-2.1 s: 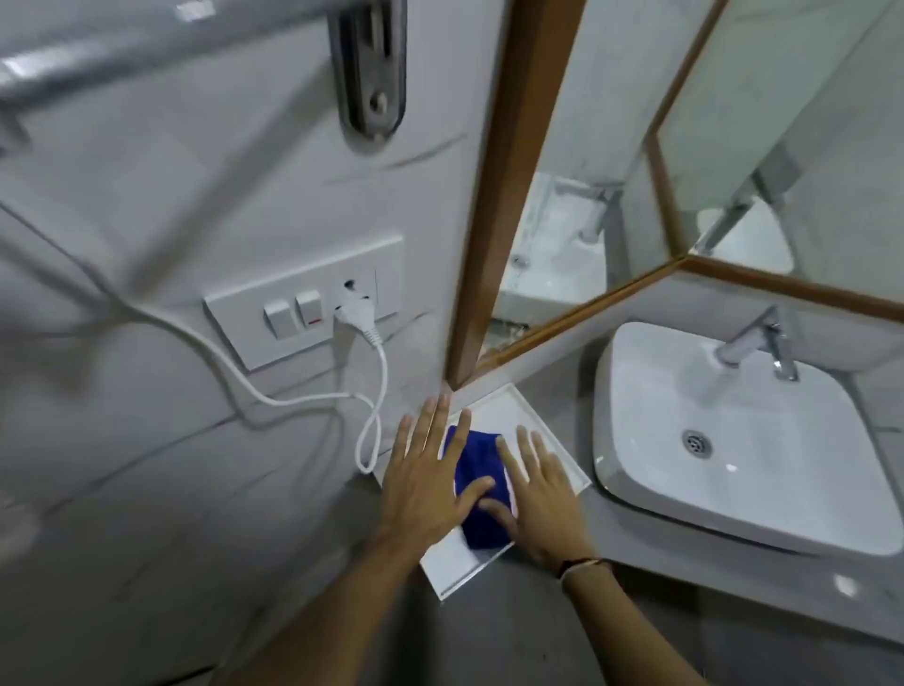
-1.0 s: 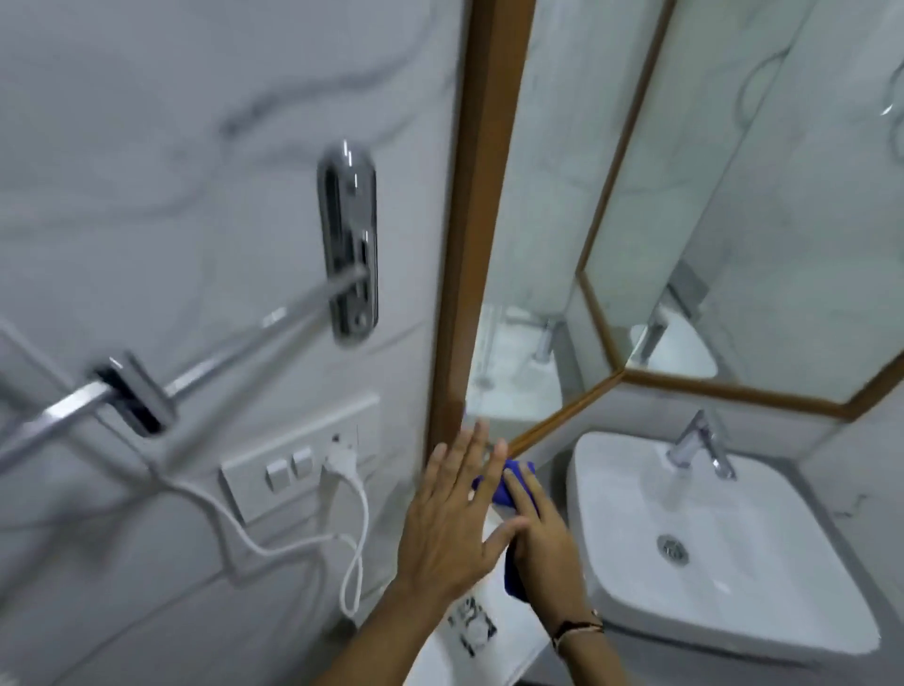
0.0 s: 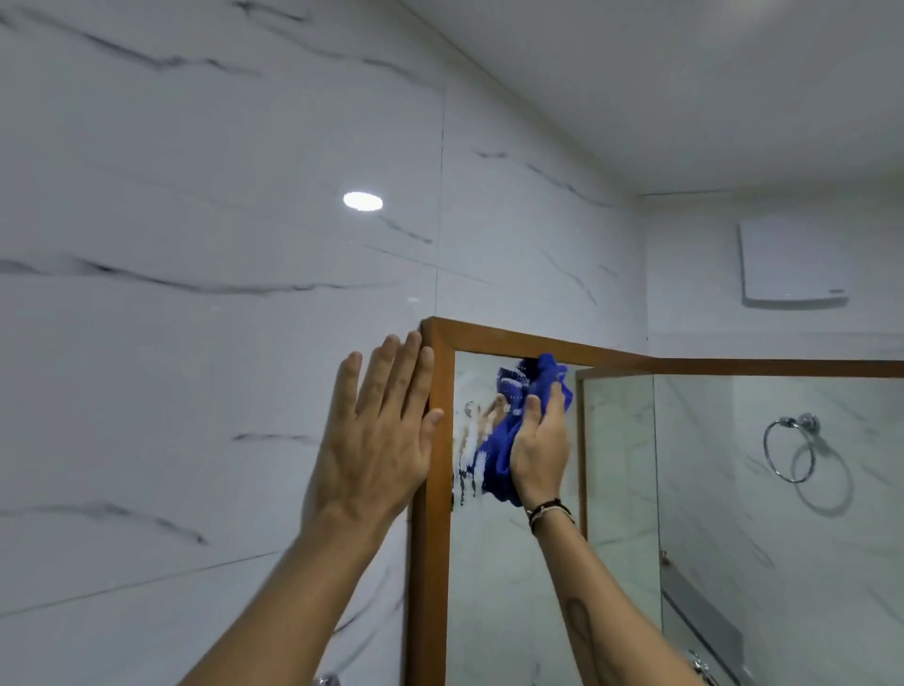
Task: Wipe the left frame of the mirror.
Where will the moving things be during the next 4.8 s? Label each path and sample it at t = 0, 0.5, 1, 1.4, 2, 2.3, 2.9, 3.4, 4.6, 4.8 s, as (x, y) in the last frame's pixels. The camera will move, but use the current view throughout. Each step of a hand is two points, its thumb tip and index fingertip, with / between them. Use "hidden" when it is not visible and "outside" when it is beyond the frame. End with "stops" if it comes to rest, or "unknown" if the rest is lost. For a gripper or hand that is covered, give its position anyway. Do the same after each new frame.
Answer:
blue cloth: (525, 417) (476, 389) (471, 452) (468, 427) (463, 573) (472, 496) (458, 670) (459, 644) (462, 666) outside
left hand: (436, 410)/(417, 341) (434, 404)/(416, 339) (429, 405)/(416, 343) (427, 404)/(413, 344) (431, 421)/(415, 359) (430, 455)/(411, 391) (423, 508)/(412, 448) (423, 511)/(406, 455) (426, 537)/(407, 482) (443, 663)/(424, 600)
right hand: (535, 395)/(554, 373) (468, 404)/(477, 368) (465, 489)/(470, 439) (458, 473)/(467, 426) (450, 598)/(464, 539) (460, 537)/(476, 484) outside/(453, 646) (443, 660)/(454, 597) outside/(462, 661) outside

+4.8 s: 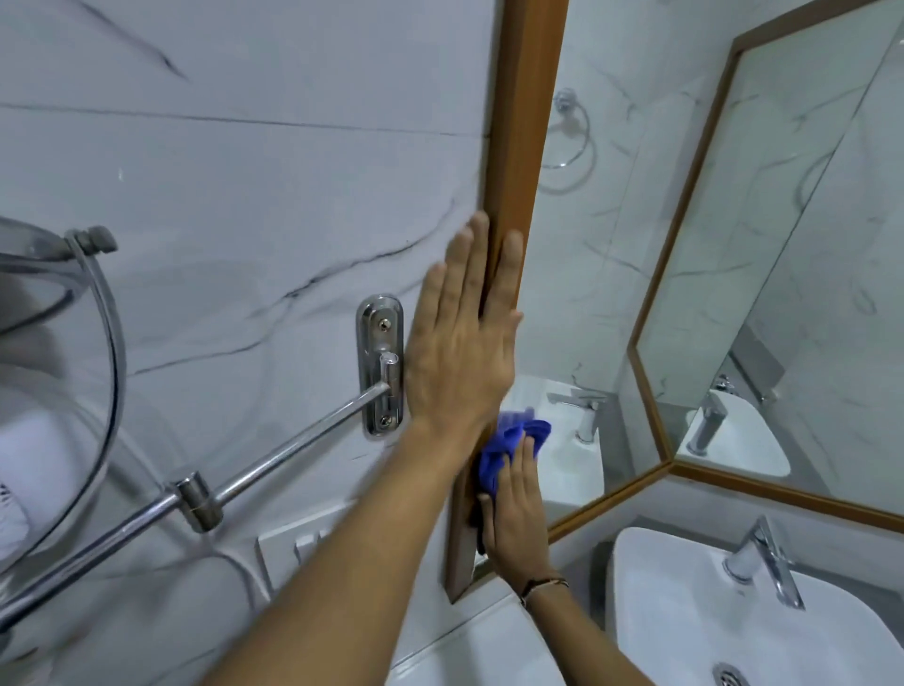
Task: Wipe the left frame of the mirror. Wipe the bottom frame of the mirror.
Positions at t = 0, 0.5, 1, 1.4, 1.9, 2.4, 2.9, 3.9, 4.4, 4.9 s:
blue cloth: (510, 451) (518, 437) (513, 426) (524, 380) (515, 402) (514, 421) (566, 509) (511, 536) (521, 536) (506, 470)
left hand: (514, 307)/(499, 239) (482, 408)/(465, 357) (470, 408)/(457, 361) (471, 420)/(459, 370) (471, 432)/(459, 383) (470, 436)/(458, 387) (479, 445)/(459, 397) (474, 443)/(454, 403) (472, 442)/(454, 402) (461, 410)/(461, 358)
right hand: (489, 474)/(512, 425) (495, 465)/(519, 420) (491, 440)/(511, 393) (494, 427)/(517, 382) (492, 433)/(516, 389) (489, 466)/(514, 425) (580, 500)/(570, 494) (517, 525)/(539, 521) (526, 527)/(542, 520) (481, 505)/(510, 465)

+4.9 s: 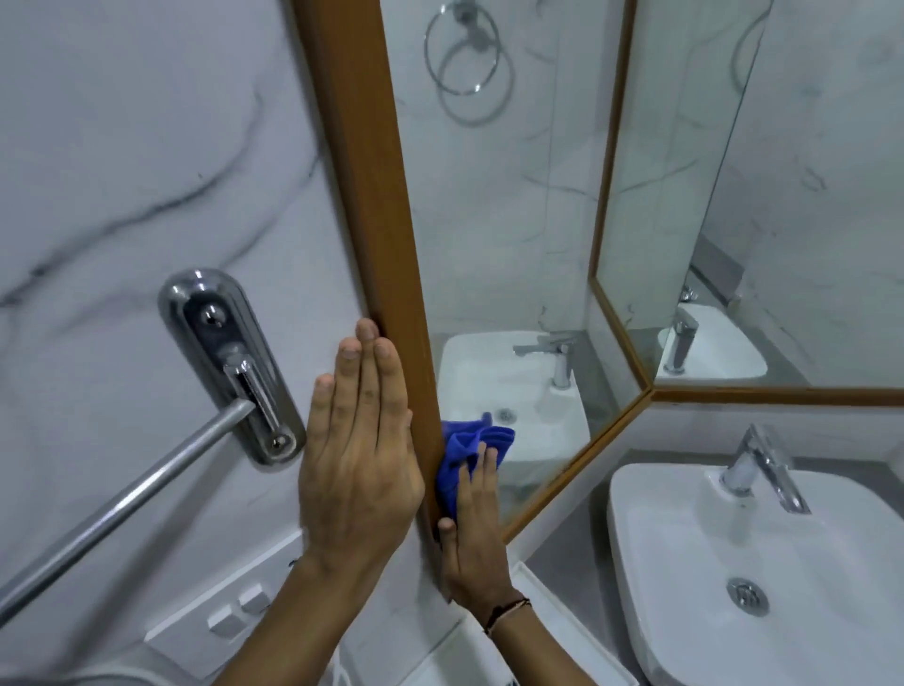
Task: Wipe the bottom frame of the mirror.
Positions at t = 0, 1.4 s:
blue cloth: (469, 457) (473, 494)
left hand: (387, 407)/(361, 343) (426, 467)/(384, 401)
right hand: (448, 504)/(473, 450) (477, 560)/(466, 491)

